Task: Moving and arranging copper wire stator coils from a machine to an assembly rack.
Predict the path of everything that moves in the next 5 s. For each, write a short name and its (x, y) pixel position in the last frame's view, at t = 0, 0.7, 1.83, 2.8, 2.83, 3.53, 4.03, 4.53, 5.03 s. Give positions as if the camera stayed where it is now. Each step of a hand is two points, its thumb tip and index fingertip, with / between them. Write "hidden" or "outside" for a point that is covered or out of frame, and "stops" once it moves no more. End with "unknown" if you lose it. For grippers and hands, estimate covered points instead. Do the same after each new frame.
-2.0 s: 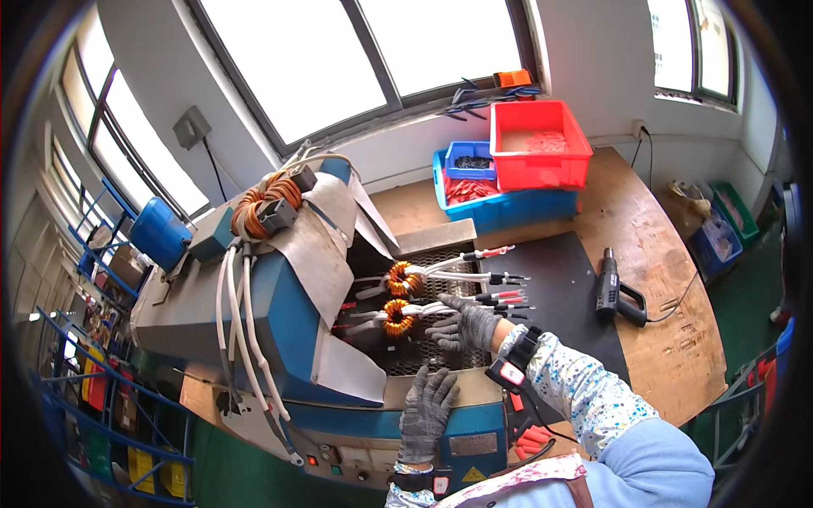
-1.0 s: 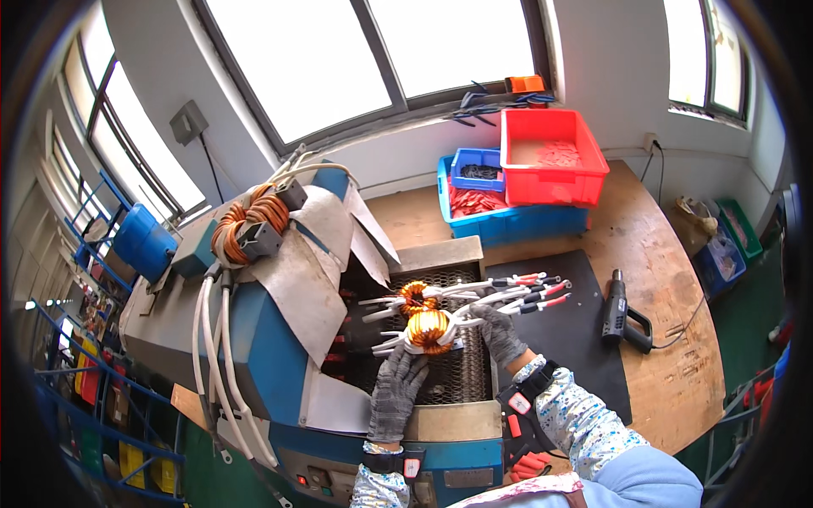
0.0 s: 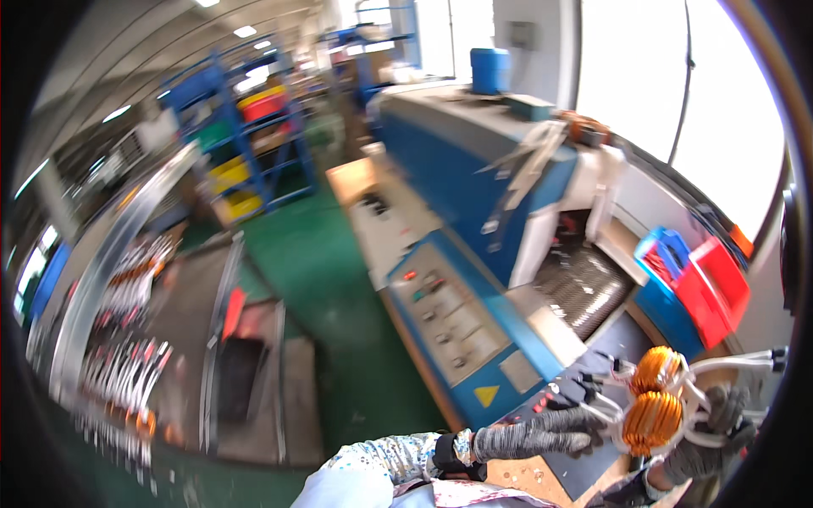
pair of copper coils with white leads: (654, 399) outside (149, 432) (163, 434) (160, 436) (132, 450) stops
steel shelf cart: (165, 330) (165, 330) (165, 330) (165, 330) (165, 330) (168, 340) (161, 329) (149, 351) (168, 372)
left hand: (577, 444)/(600, 428) (345, 484)/(355, 480) (173, 467)/(182, 472) (194, 481)/(190, 467) (193, 483)/(189, 470) outside outside/(199, 504) outside unknown

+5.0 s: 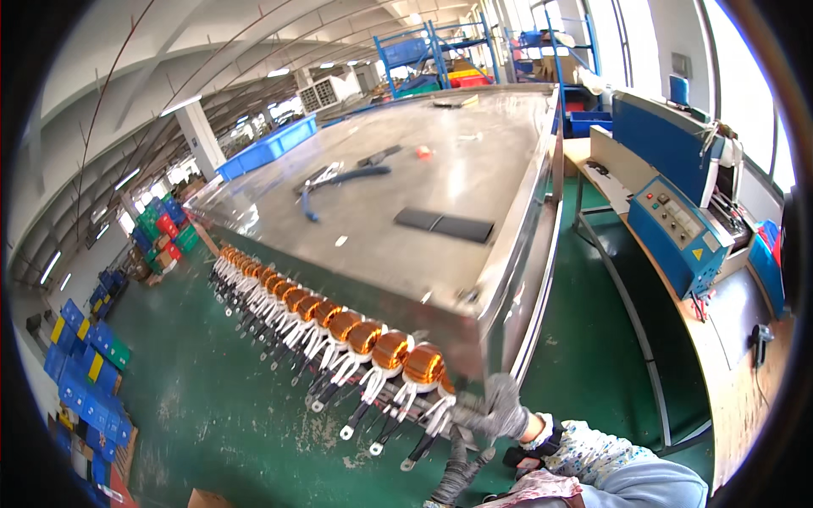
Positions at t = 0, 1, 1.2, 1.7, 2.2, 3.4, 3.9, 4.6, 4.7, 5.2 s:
steel shelf cart: (400, 267) (378, 273) (366, 296) (344, 304) (344, 335) (248, 346) (258, 343) (260, 331) (278, 319) (279, 366)
right hand: (455, 411)/(480, 405) (415, 484)/(398, 474) (429, 486)/(405, 475) (454, 494)/(438, 478) outside (565, 460)/(566, 452) (592, 467)/(591, 463) (558, 443)/(558, 441) (569, 425)/(570, 422) (664, 325)/(664, 320)

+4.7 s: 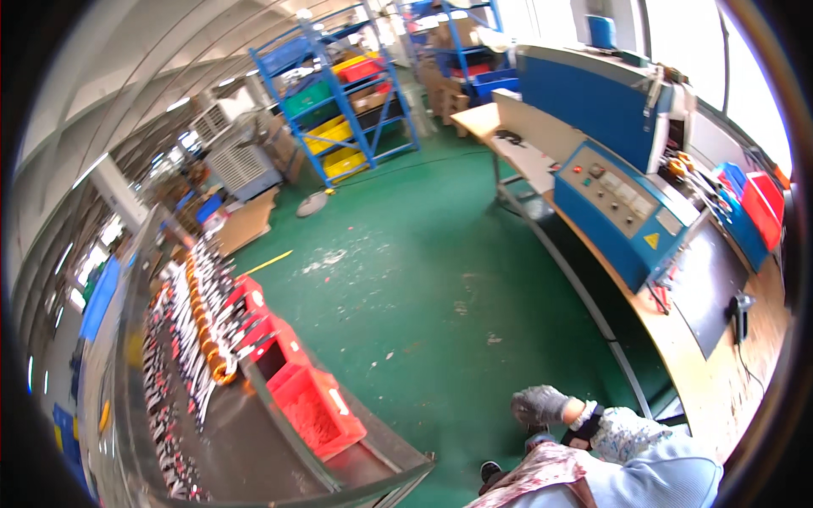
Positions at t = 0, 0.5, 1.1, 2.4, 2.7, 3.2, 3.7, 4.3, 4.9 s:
pair of copper coils with white leads: (680, 165) (680, 165) (680, 165) (706, 167) (743, 160) (707, 157) (427, 366) (314, 479) (315, 482)
steel shelf cart: (210, 387) (225, 435) stops
left hand: (290, 502)/(286, 489) (535, 305)/(512, 287) (634, 198)/(636, 203) (659, 176)/(668, 194) (694, 192)/(703, 214) (679, 294)/(669, 315) (492, 422)/(476, 414) (379, 454)/(382, 454) (393, 464)/(395, 459)
right hand: (518, 415)/(519, 410) (602, 295)/(601, 289) (710, 222)/(702, 226) (741, 192)/(735, 191) (773, 193)/(768, 201) (730, 237)/(745, 255) (282, 352)/(327, 370) outside (293, 492)/(303, 492)

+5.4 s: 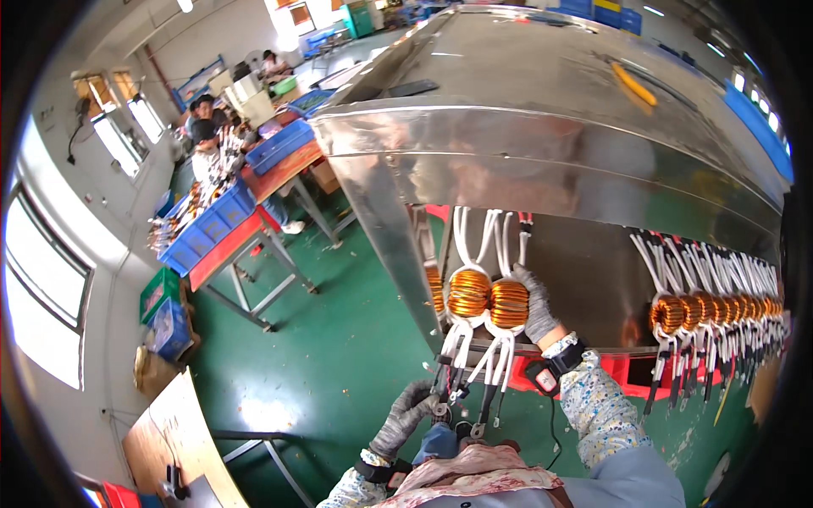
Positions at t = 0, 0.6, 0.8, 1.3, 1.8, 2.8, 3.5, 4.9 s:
pair of copper coils with white leads: (489, 298) (485, 319) stops
left hand: (434, 401)/(434, 385) (359, 463)/(359, 449) (327, 485)/(325, 473) outside outside unknown
right hand: (517, 266)/(502, 277) (551, 354)/(540, 323) outside/(363, 495) (143, 487)/(143, 493) outside unknown

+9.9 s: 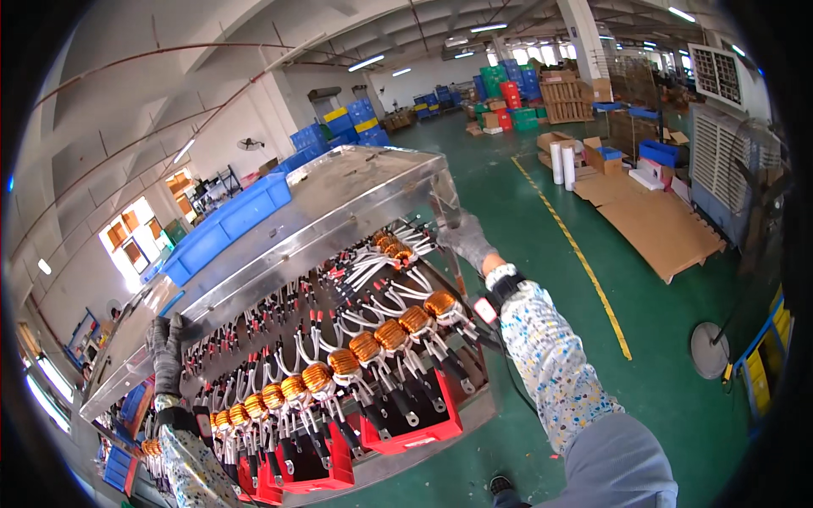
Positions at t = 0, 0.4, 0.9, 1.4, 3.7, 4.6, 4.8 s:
steel shelf cart: (299, 317) (330, 301) (334, 313) (326, 325) (199, 362) (224, 337) (224, 337)
left hand: (176, 323)/(172, 322) (172, 335)/(158, 320) (164, 350)/(142, 317) (144, 366)/(131, 329) (128, 318)/(125, 310) (208, 388)/(217, 374) (212, 390)/(220, 375)
right hand: (441, 235)/(444, 214) (458, 251)/(473, 238) (522, 288)/(527, 279) (535, 331)/(554, 320) (136, 331)/(136, 322) (227, 396)/(225, 370) (231, 404)/(231, 372)

